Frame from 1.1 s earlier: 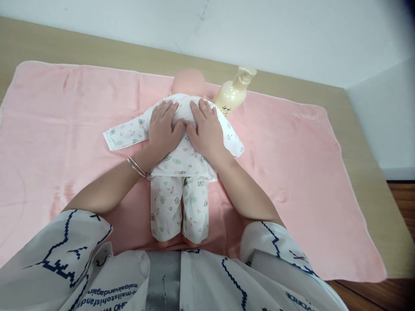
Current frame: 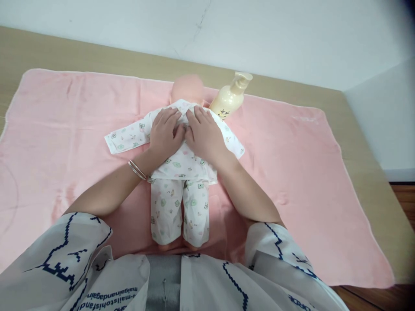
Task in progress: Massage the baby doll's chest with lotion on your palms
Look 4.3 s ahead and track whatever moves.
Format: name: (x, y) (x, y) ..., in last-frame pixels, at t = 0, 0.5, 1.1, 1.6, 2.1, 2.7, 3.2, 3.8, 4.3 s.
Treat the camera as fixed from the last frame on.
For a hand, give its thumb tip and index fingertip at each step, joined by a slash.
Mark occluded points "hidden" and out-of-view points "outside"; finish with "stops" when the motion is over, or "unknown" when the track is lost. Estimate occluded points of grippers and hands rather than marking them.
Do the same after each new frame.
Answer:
right hand: (188, 128)/(186, 111) (188, 125)/(193, 110) (187, 127)/(191, 111) (188, 124)/(194, 109) (188, 124)/(192, 107) (187, 128)/(185, 112) (188, 129)/(184, 116) (187, 127)/(184, 109) (191, 125)/(192, 103)

